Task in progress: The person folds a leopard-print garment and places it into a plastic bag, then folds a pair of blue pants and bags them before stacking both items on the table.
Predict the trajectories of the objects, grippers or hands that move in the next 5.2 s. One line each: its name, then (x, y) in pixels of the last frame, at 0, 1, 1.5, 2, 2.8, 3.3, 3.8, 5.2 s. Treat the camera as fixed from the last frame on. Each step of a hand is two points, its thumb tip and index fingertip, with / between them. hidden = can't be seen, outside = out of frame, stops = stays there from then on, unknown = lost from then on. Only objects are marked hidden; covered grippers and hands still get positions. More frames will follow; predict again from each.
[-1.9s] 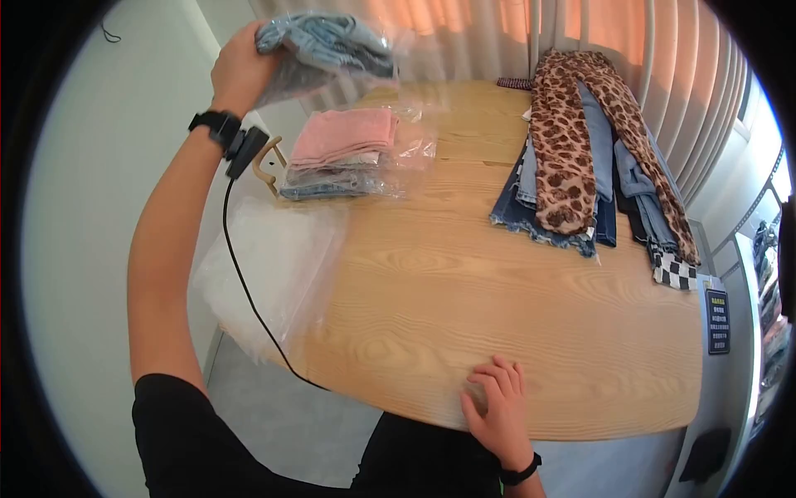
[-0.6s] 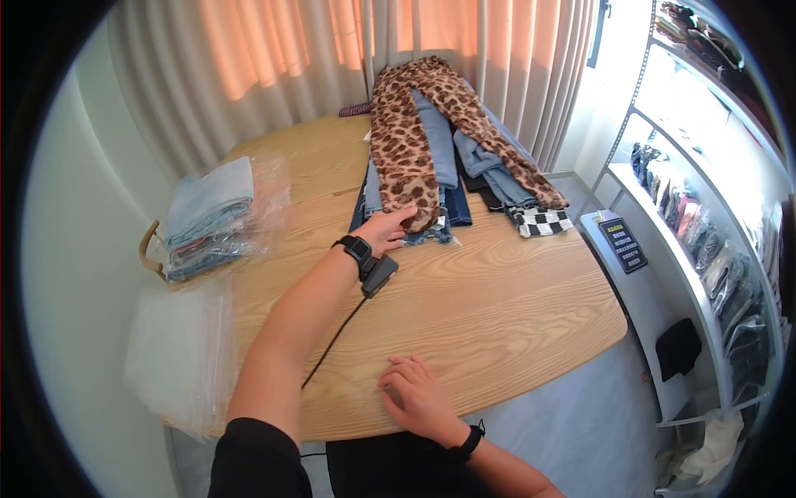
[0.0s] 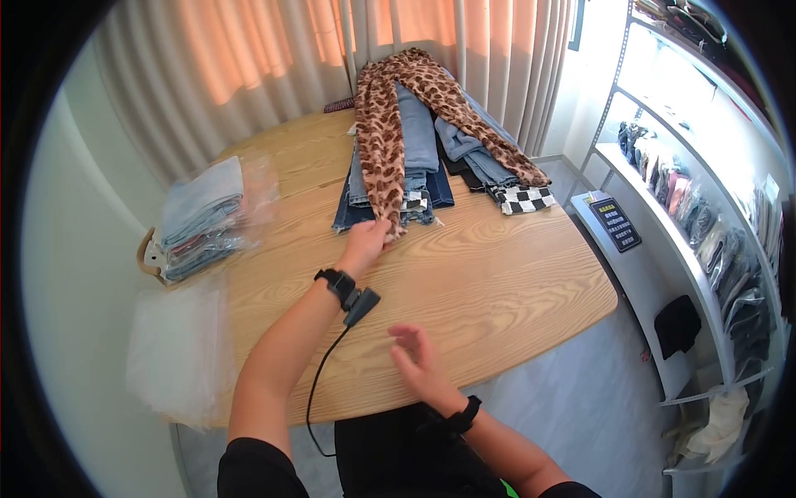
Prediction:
leopard-print pants: (382, 124) (416, 285) (463, 299) (362, 331) (375, 329) (391, 330) (374, 336) (350, 333)
left hand: (387, 218)/(390, 236) (364, 264)/(396, 268) (359, 217)/(360, 225) (203, 307)/(209, 293) (315, 404)/(293, 378) (340, 392)/(352, 381) (283, 373)/(276, 358) (286, 368)/(279, 345)
right hand: (388, 354)/(391, 335) outside outside/(578, 477) (608, 327)/(611, 330) (602, 275)/(598, 287) (626, 269)/(621, 251) (625, 280)/(622, 259) (579, 289)/(582, 263)

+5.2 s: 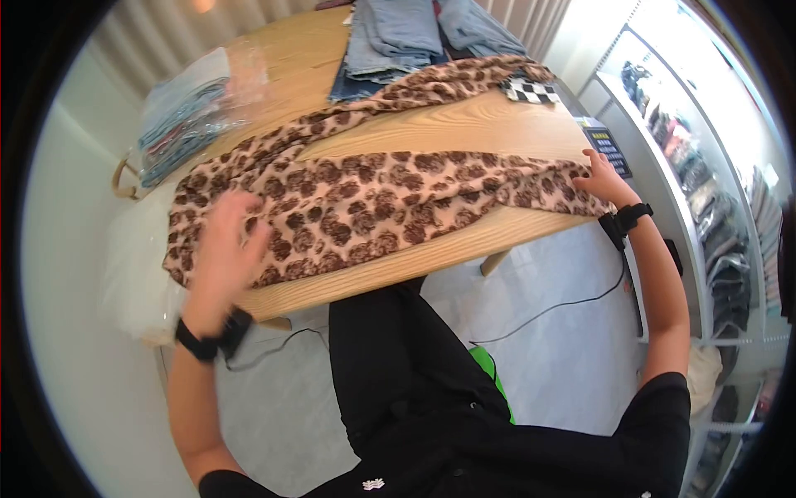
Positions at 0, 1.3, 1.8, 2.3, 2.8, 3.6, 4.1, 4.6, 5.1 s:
leopard-print pants: (336, 205) (301, 197) (331, 196) (346, 178) (326, 185) (324, 175) (354, 168) (362, 165) (368, 166)
left hand: (262, 228)/(256, 200) (290, 273)/(272, 243) (329, 108)/(333, 88) (350, 104)/(349, 92) (325, 85)/(317, 87) (296, 87)/(295, 84) (291, 85)/(289, 86) (276, 130)/(260, 134) (269, 137)/(260, 133)
right hand: (581, 180)/(585, 157) (411, 83)/(415, 89) (440, 75)/(438, 78) (445, 73)/(442, 76) (430, 77)/(440, 70) (537, 54)/(538, 54) (524, 48)/(542, 39) (540, 113)/(550, 113) (589, 111)/(598, 114)

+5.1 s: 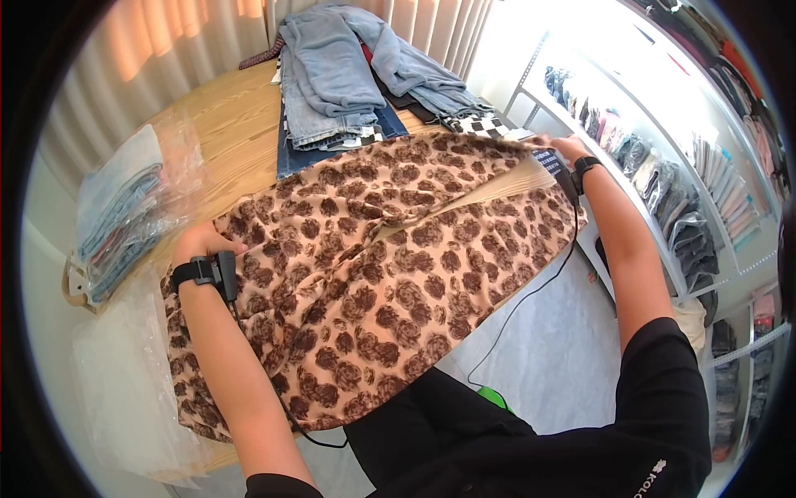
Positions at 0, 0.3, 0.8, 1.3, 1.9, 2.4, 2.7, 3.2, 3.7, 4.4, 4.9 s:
leopard-print pants: (361, 259) (362, 260) (353, 260) (356, 251) (366, 262) (332, 296) (344, 294) (355, 284) (346, 263) (376, 184) (361, 193)
left hand: (242, 250)/(225, 244) (244, 247)/(226, 227) (228, 229)/(209, 224) (228, 233)/(199, 223) (233, 237)/(211, 219) (291, 450)/(244, 404) (252, 449)/(239, 418) (185, 409)/(171, 393) (125, 390)/(119, 378) (178, 209)/(172, 212) (171, 222)/(157, 217)
right hand: (549, 143)/(555, 143) (527, 157)/(533, 141) (541, 142)/(539, 145) (530, 122)/(534, 110) (541, 165)/(549, 151) (578, 213)/(578, 223) (587, 205)/(583, 208) (589, 181)/(586, 179) (613, 169)/(606, 159) (547, 110)/(550, 112) (534, 122)/(544, 125)

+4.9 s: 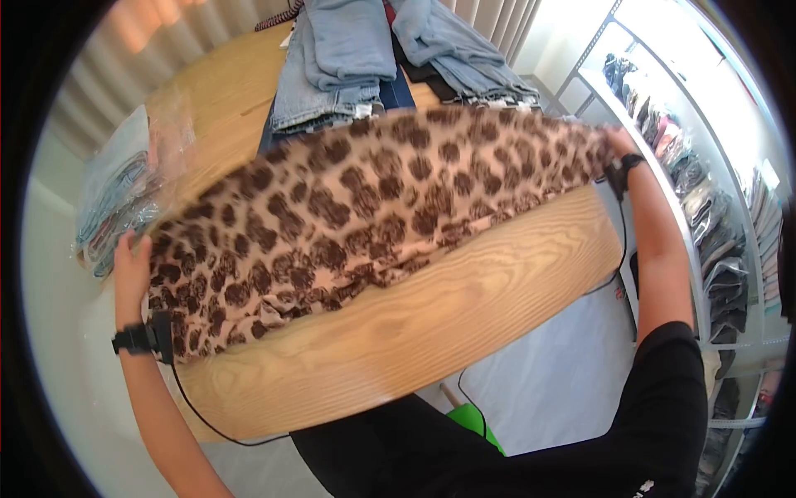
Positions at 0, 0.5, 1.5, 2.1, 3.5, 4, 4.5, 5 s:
leopard-print pants: (367, 205) (348, 223) (231, 253) (296, 246) (292, 252) (327, 246) (193, 294) (238, 275)
left hand: (142, 240)/(131, 231) (217, 385)/(193, 346) (187, 367)/(174, 342) (286, 194)/(280, 190) (306, 203)/(291, 202) (204, 353)/(205, 333) (162, 334)/(180, 314) (189, 299)/(181, 280)
right hand: (599, 123)/(609, 127) (581, 149)/(563, 163) (364, 137)/(294, 31) (488, 215)/(503, 178) (506, 203)/(501, 185) (593, 160)/(584, 138) (198, 338)/(144, 276) (319, 331)/(299, 281)

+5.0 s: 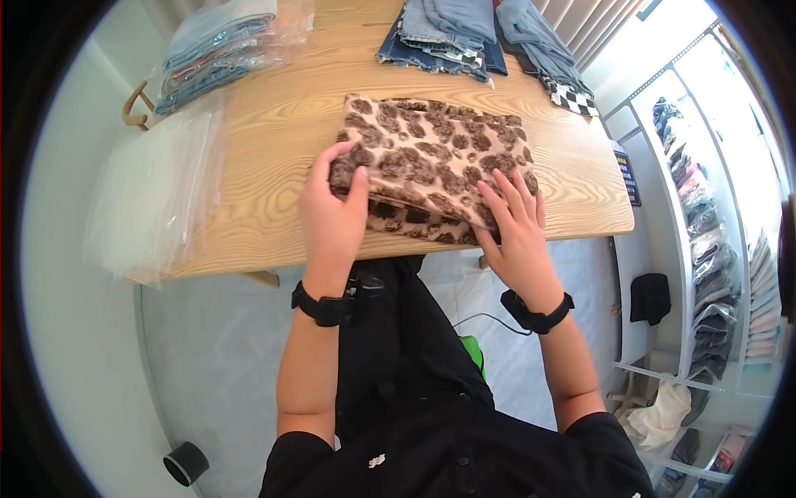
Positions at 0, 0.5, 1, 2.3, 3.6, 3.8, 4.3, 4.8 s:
leopard-print pants: (435, 166) (465, 199) (492, 213) (502, 228) (520, 259) (472, 303) (475, 305) (474, 283)
clear plastic bag: hidden hidden hidden (159, 183) (442, 98) (462, 134) (511, 161) (515, 162)
left hand: (367, 172)/(357, 153) (383, 250)/(370, 237) (442, 226)/(423, 195) (144, 208)/(143, 209) (407, 165)/(402, 165) (439, 183)/(424, 184) (440, 153)/(452, 145) (447, 166)/(443, 164)
right hand: (481, 229)/(485, 186) (508, 270)/(487, 260) (524, 254)/(519, 236) (522, 260)/(521, 231) (539, 302)/(537, 243) (535, 325)/(522, 260) (540, 350)/(514, 298) (523, 348)/(499, 309)

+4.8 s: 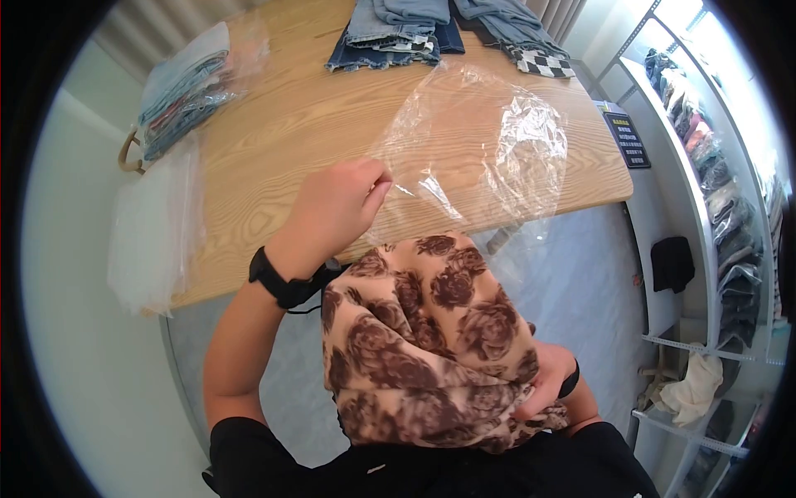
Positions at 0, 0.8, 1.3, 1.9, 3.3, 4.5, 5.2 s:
leopard-print pants: (433, 342) (428, 220) (404, 186) (395, 200) (389, 146) (447, 147) hidden
clear plastic bag: (473, 162) (398, 142) (401, 143) (392, 141) (394, 156) (465, 174) hidden
left hand: (382, 190)/(378, 188) (346, 227)/(349, 214) (383, 278)/(382, 243) (391, 285)/(395, 258) (372, 277)/(377, 253) (363, 201)/(350, 119) unknown
right hand: (511, 417)/(467, 377) (439, 273)/(444, 220) (405, 207)/(417, 176) (451, 204)/(448, 189) (426, 313)/(424, 286) (631, 115)/(528, 52) (379, 188)/(378, 168)

